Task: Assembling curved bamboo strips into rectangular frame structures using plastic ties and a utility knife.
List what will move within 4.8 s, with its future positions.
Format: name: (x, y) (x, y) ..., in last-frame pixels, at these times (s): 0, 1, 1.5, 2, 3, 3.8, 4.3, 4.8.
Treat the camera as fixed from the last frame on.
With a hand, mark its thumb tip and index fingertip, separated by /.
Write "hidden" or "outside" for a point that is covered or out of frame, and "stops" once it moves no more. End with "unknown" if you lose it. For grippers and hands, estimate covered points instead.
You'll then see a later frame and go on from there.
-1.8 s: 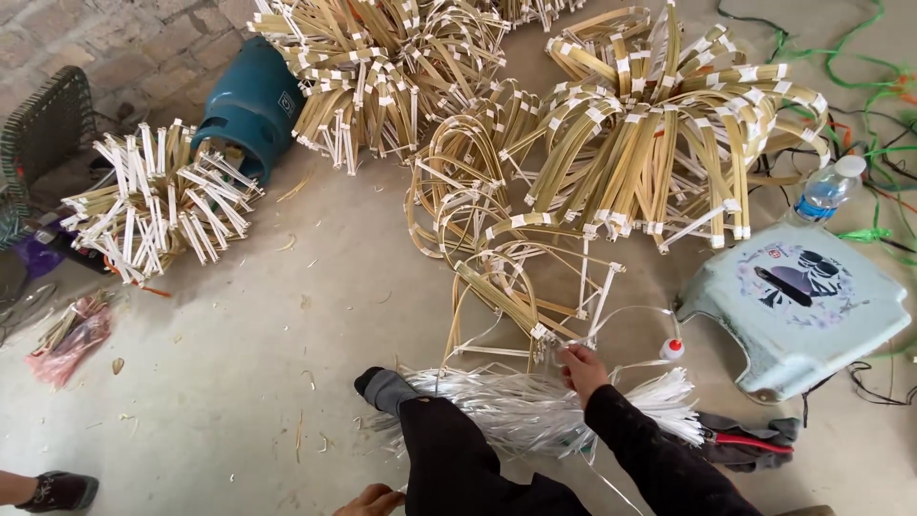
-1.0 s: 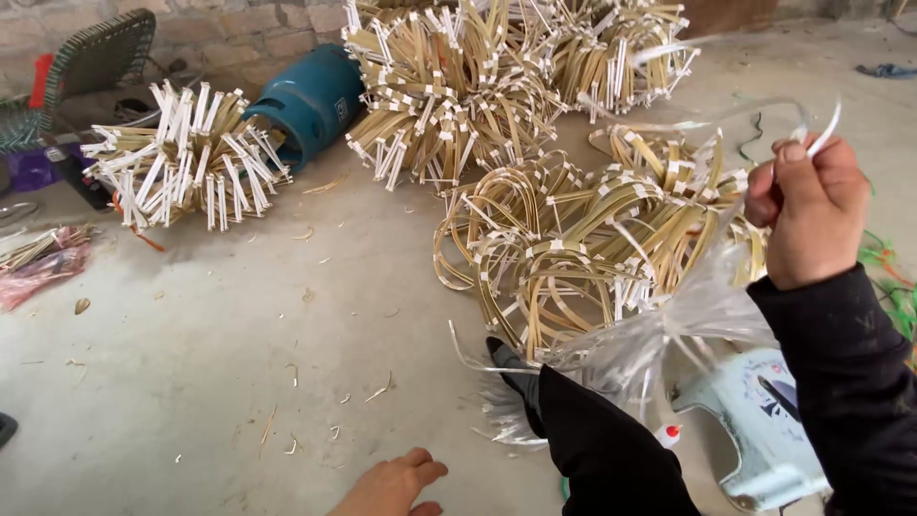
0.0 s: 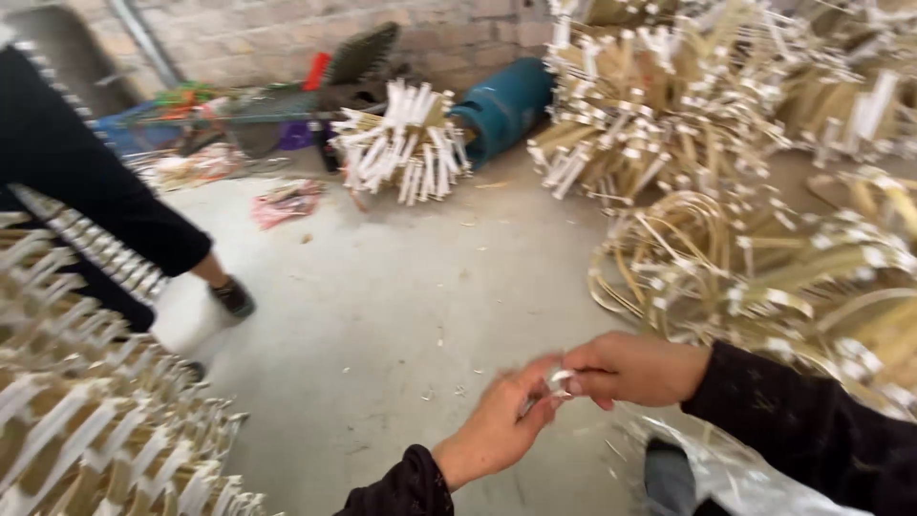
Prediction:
white plastic tie strands: (557, 380) (543, 362) (518, 340) (497, 314) (489, 298) (512, 371) (502, 334) (502, 334)
bamboo arch with white crossbar: hidden hidden hidden (691, 267) (527, 385) (499, 433) (497, 404) (497, 404)
bamboo arch with white crossbar: hidden hidden hidden hidden (538, 261) (538, 261) (538, 277) (494, 395)
left hand: (555, 400)/(557, 355) (475, 403)/(475, 414) (460, 414)/(451, 422) (480, 404)/(487, 408) (477, 379)/(485, 396) (460, 421)/(451, 414) (455, 441)/(448, 409) (444, 396)/(457, 415)
right hand: (573, 387)/(580, 398) (619, 391)/(622, 395) (652, 381)/(673, 393) (706, 259)/(703, 262) (546, 328)/(532, 322) (581, 398)/(585, 396) (551, 324)/(548, 311) (546, 409)/(537, 405)

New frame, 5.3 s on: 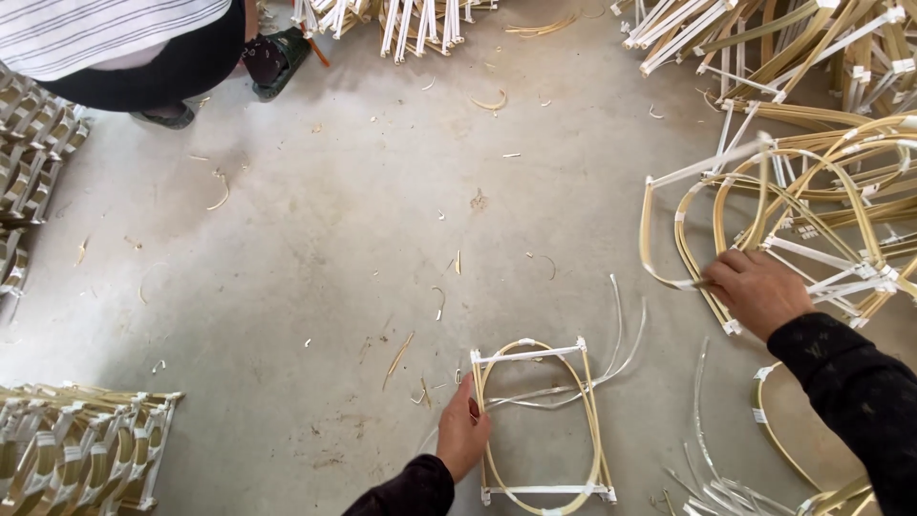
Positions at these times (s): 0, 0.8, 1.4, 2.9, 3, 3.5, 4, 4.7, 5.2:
bamboo arch with white crossbar: (705, 215) (536, 439) hidden hidden hidden hidden hidden hidden hidden
bamboo arch with white crossbar: (759, 247) (759, 247) (560, 327) (546, 420) hidden hidden hidden hidden hidden
bamboo arch with white crossbar: hidden (903, 215) (903, 215) (903, 215) (903, 215) outside (579, 426) (541, 433) (541, 433)
bamboo arch with white crossbar: hidden hidden hidden (875, 223) (875, 223) (787, 242) (642, 294) (633, 293) (567, 353)
bamboo arch with white crossbar: hidden hidden hidden hidden hidden (772, 247) (634, 302) stops
left hand: (484, 418)/(474, 371) (480, 432)/(466, 402) (462, 398)/(466, 388) (491, 402)/(479, 379) (500, 421)/(479, 382) (490, 419)/(477, 378) (459, 380)/(483, 389) (484, 435)/(477, 382) (453, 371)/(460, 356)
right hand: (705, 286)/(710, 277) (632, 303)/(650, 277) (639, 367)/(622, 354) (733, 292)/(752, 253) (803, 277)/(834, 234) outside (581, 349)/(579, 340) (643, 335)/(649, 329) (656, 374)/(631, 377)

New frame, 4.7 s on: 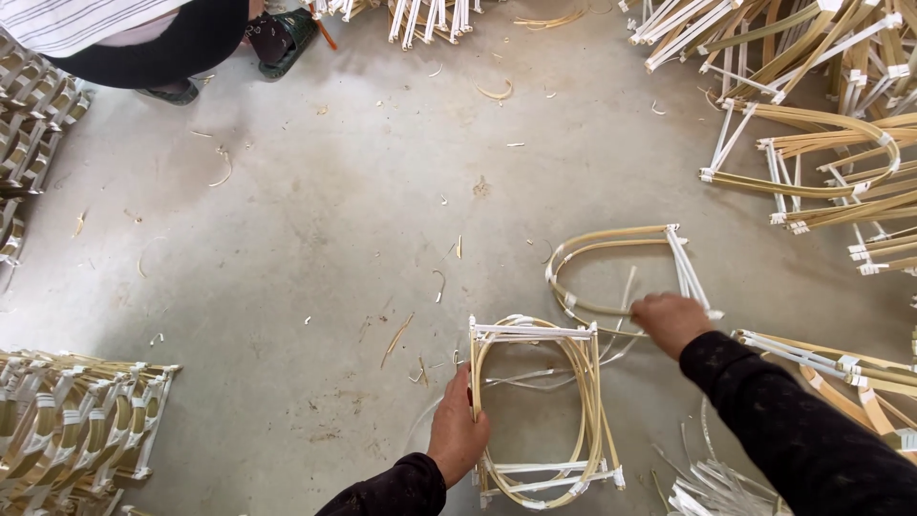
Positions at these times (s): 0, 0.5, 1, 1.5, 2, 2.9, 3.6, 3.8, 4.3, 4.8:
bamboo arch with white crossbar: (626, 280) (565, 330) (543, 395) (543, 395) hidden hidden hidden hidden hidden hidden
bamboo arch with white crossbar: (620, 285) (620, 285) (624, 281) (569, 276) (524, 386) hidden hidden hidden hidden hidden
bamboo arch with white crossbar: (817, 365) (817, 365) (817, 365) (817, 365) (817, 365) (540, 400) (538, 398) (538, 398) (538, 398) hidden
bamboo arch with white crossbar: hidden hidden hidden hidden hidden hidden (908, 329) outside (804, 312) (531, 401)
left hand: (479, 415)/(474, 363) (451, 350)/(458, 337) (482, 407)/(463, 360) (460, 373)/(455, 352) (467, 393)/(457, 363) (470, 402)/(462, 382) (463, 400)/(453, 365) (461, 398)/(455, 363) (449, 397)/(442, 362) (434, 374)/(452, 364)
right hand: (636, 320)/(642, 315) (650, 349)/(626, 354) (636, 342)/(633, 315) (644, 329)/(632, 312) (825, 379)/(833, 302) (628, 453)/(626, 439) (892, 301)/(914, 289) outside (826, 341)/(812, 328) (606, 512)/(581, 492)

